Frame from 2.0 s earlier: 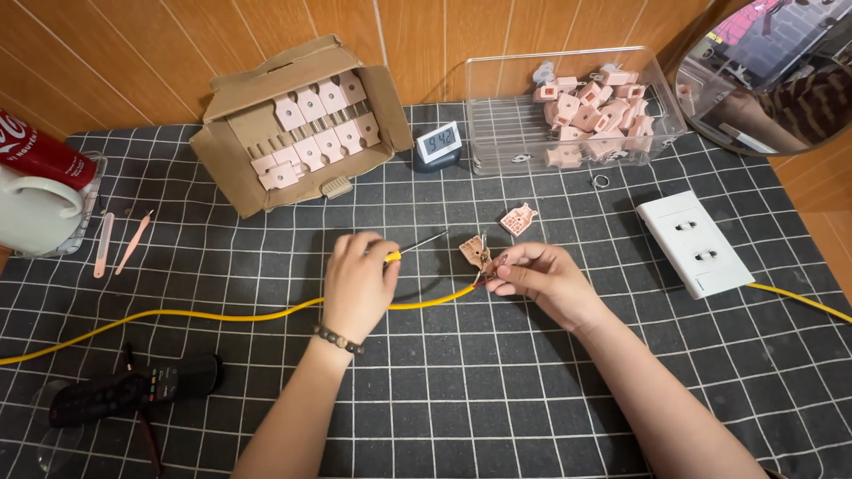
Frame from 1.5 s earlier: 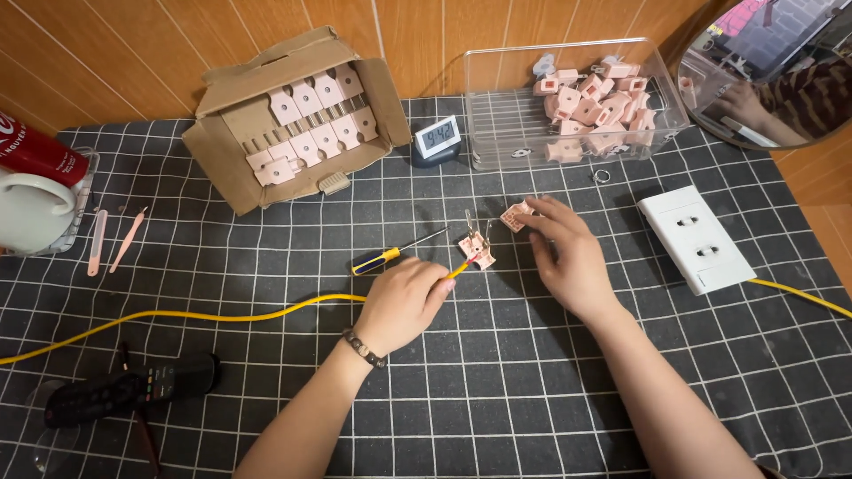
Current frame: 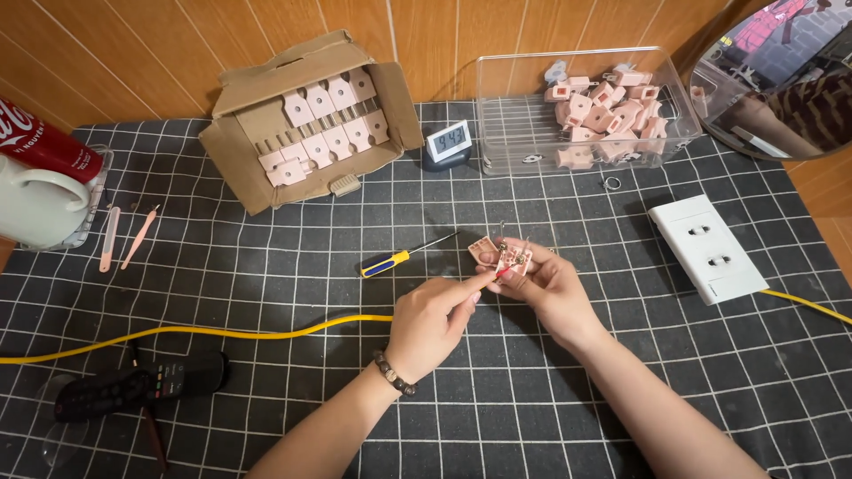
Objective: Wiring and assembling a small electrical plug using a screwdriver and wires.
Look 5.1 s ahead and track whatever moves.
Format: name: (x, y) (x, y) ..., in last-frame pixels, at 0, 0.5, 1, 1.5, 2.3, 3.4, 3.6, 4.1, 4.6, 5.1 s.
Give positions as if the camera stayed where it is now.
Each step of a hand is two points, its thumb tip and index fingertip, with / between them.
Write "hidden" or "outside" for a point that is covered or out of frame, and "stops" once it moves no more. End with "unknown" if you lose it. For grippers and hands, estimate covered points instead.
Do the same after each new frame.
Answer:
pink plug body half: (514, 261) (516, 259) (514, 263) (512, 269) (506, 272) (489, 302) (486, 305) (484, 312) (483, 316) (478, 319)
yellow electrical cable: (253, 335) (255, 337) (255, 338) (257, 336) (255, 336) (261, 363) (260, 364) (261, 367) (261, 369) (257, 361)
left hand: (473, 294)/(490, 276) (471, 294)/(489, 276) (471, 302)/(492, 284) (476, 300)/(491, 286) (480, 316)/(498, 305) (472, 291)/(480, 279) (468, 287)/(476, 277) (470, 294)/(478, 285) (473, 302)/(477, 292) (453, 312)/(492, 267)
right hand: (500, 272)/(498, 239) (509, 268)/(500, 235) (503, 260)/(492, 243) (510, 254)/(489, 249) (499, 263)/(482, 257) (484, 282)/(467, 308) (484, 286)/(465, 311) (475, 305)/(464, 328) (472, 314)/(463, 331) (463, 326)/(455, 329)

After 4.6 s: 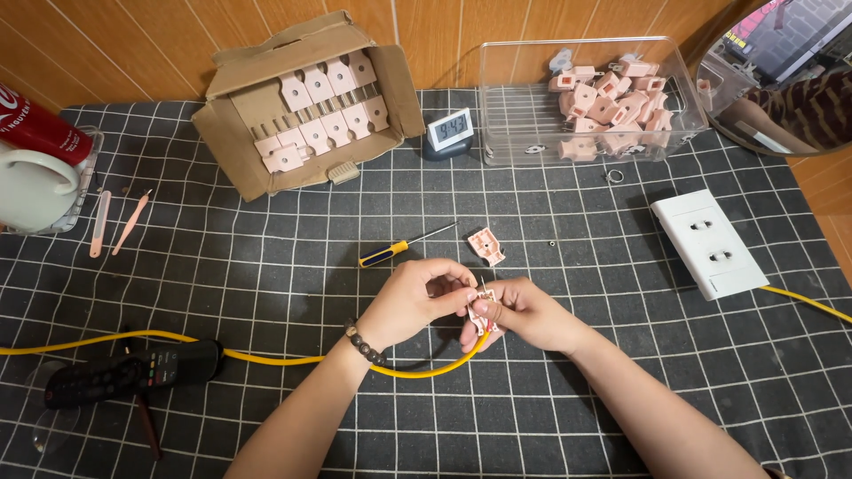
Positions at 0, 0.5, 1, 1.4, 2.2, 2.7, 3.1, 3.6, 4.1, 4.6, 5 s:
pink plug body half: (482, 309) (477, 312) (476, 307) (479, 300) (498, 273) (493, 285) (491, 282) (493, 280) (465, 345) (454, 383) (465, 339)
pink plug cover half: (486, 245) (485, 245) (465, 257) (455, 261) (431, 269) (490, 284) (488, 279) (491, 279) (465, 342) (455, 382) (466, 338)
yellow electrical cable: (256, 359) (252, 351) (248, 350) (245, 351) (246, 329) (246, 328) (248, 330) (248, 329) (238, 327) (237, 316) (237, 331)
small dark screw: hidden hidden (501, 252) (501, 252) (501, 252) (501, 252) (501, 252) (501, 252) (501, 252) (487, 254) (476, 255)
left hand: (472, 294)/(476, 284) (451, 304)/(492, 260) (458, 294)/(472, 265) (451, 297)/(461, 271) (430, 290)/(438, 254) (485, 308)/(492, 276) (483, 301)/(490, 275) (481, 302)/(492, 273) (462, 265)/(470, 239) (472, 300)/(506, 259) (475, 284)/(493, 269)
right hand: (471, 306)/(461, 323) (462, 319)/(453, 321) (465, 307)/(453, 311) (468, 298)/(454, 301) (491, 261)/(472, 269) (483, 271)/(470, 273) (477, 289)/(470, 283) (472, 293)/(468, 279) (458, 350)/(447, 335) (460, 382)/(435, 361) (454, 359)/(446, 331)

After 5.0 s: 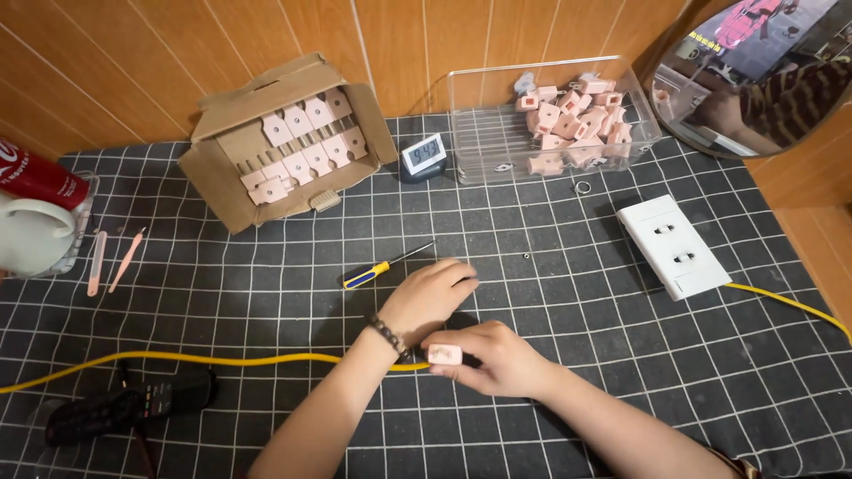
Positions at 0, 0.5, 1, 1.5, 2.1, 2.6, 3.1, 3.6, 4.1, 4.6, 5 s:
yellow and blue screwdriver: (381, 267) (381, 267) (381, 267) (381, 267) (381, 267) (381, 267) (381, 267) (380, 268) (415, 257) (430, 280) (435, 279)
pink plug body half: (445, 354) (476, 285) (474, 288) (471, 287) (469, 284) (478, 286) (470, 280) (500, 249) (506, 237) (503, 242) (503, 245)
pink plug cover half: (445, 353) (474, 283) (474, 287) (471, 286) (469, 284) (478, 286) (470, 280) (500, 249) (506, 237) (502, 242) (497, 245)
yellow electrical cable: (226, 361) (237, 353) (234, 349) (237, 351) (233, 348) (232, 353) (231, 351) (240, 340) (244, 331) stops
small dark screw: (453, 272) (439, 275) (469, 285) hidden hidden hidden hidden hidden hidden hidden hidden
left hand: (458, 299)/(474, 283) (440, 280)/(441, 259) (465, 289)/(466, 274) (470, 296)/(467, 260) (471, 291)/(460, 253) (474, 292)/(461, 247) (472, 288)/(459, 246) (378, 283)/(389, 244) (421, 269)/(419, 246) (440, 282)/(438, 274) (441, 286)/(442, 266)
right hand: (435, 374)/(427, 347) (454, 296)/(449, 283) (451, 304)/(448, 278) (461, 312)/(471, 249) (529, 258)/(530, 253) (480, 272)/(470, 273) (461, 304)/(469, 282) (481, 267)/(492, 258) (491, 253)/(500, 244) (490, 258)/(498, 247) (487, 261)/(504, 248)

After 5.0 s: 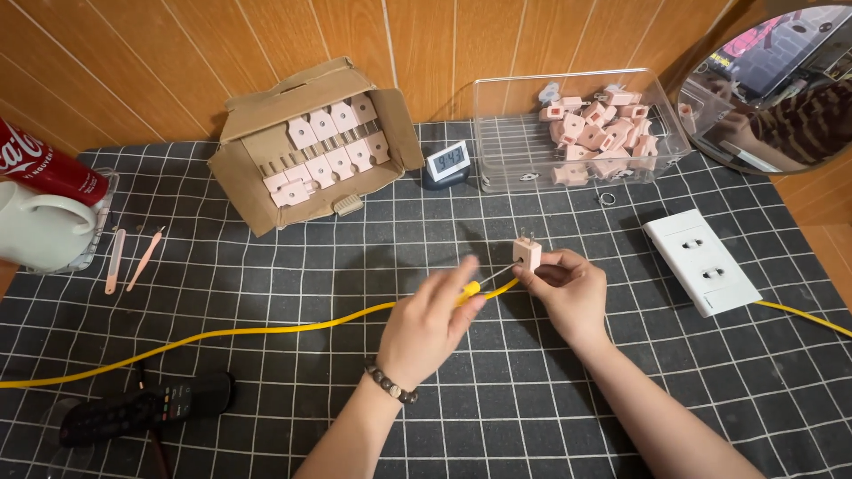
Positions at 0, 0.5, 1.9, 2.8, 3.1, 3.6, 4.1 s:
yellow and blue screwdriver: (470, 289) (466, 283) (464, 282) (463, 284) (462, 282) (460, 279) (422, 265)
left hand: (470, 296)/(471, 275) (469, 289)/(472, 268) (465, 288)/(462, 270) (462, 285)/(460, 268) (462, 290)/(473, 280) (453, 289)/(472, 275) (421, 272)/(423, 256)
right hand: (512, 271)/(529, 258) (512, 272)/(530, 259) (512, 271)/(528, 258) (511, 274)/(526, 258) (510, 276)/(524, 260) (513, 264)/(523, 256) (518, 266)/(518, 245)

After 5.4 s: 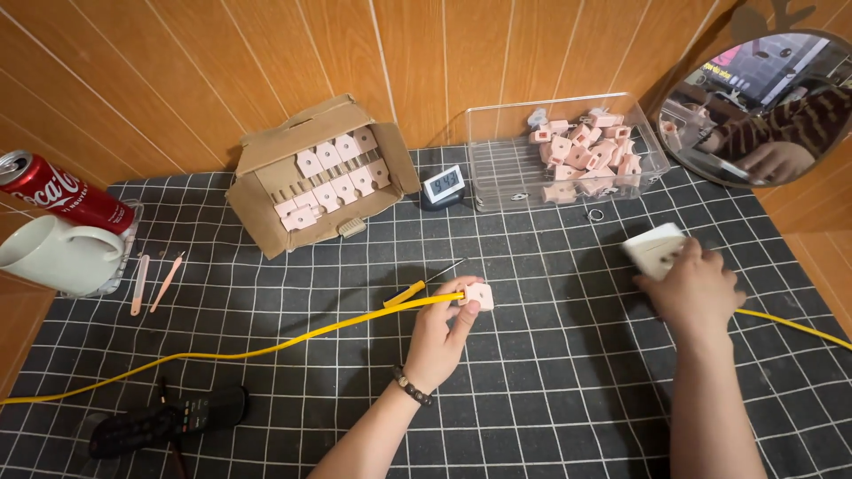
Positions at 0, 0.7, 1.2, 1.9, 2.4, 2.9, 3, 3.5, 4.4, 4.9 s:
pink plug body half: (478, 297) (483, 314) (482, 313) (486, 307) (485, 301) (484, 302) (487, 303) (480, 305) stops
pink plug cover half: (478, 295) (483, 317) (482, 316) (486, 309) (484, 304) (484, 305) (487, 305) (480, 309) (480, 316) (480, 316)
yellow electrical cable: (242, 355) (252, 368) (249, 364) (259, 356) (274, 348) (269, 349) (267, 352) (250, 356) stops
white power socket box: (672, 263) (503, 325) (506, 316) stops
left hand: (475, 304)/(478, 283) (492, 327)/(488, 308) (494, 323)/(488, 308) (492, 316)/(489, 298) (492, 312)/(490, 292) (493, 313)/(490, 290) (495, 315)/(491, 291) (492, 315)/(486, 295) (491, 348)/(484, 271) (493, 347)/(483, 268)
right hand: (627, 284)/(688, 245) (495, 369)/(486, 273) (582, 408)/(606, 450) (543, 312)/(573, 346) (452, 195)/(515, 242) (303, 187)/(485, 254) (421, 269)/(530, 299) (502, 358)/(505, 264) (505, 350)/(499, 274) (505, 349)/(497, 274)

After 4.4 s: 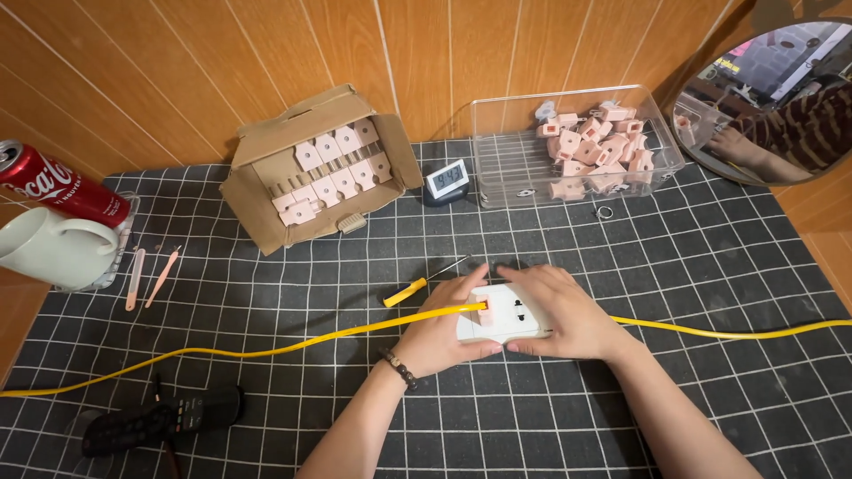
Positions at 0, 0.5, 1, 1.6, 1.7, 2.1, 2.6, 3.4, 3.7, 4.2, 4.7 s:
right hand: (508, 350)/(503, 272) (509, 349)/(502, 272) (510, 349)/(503, 266) (508, 349)/(499, 272) (506, 348)/(495, 279) (507, 350)/(501, 273) (508, 350)/(510, 254) (509, 350)/(511, 253) (509, 349)/(510, 255) (510, 348)/(507, 259) (510, 349)/(507, 266)

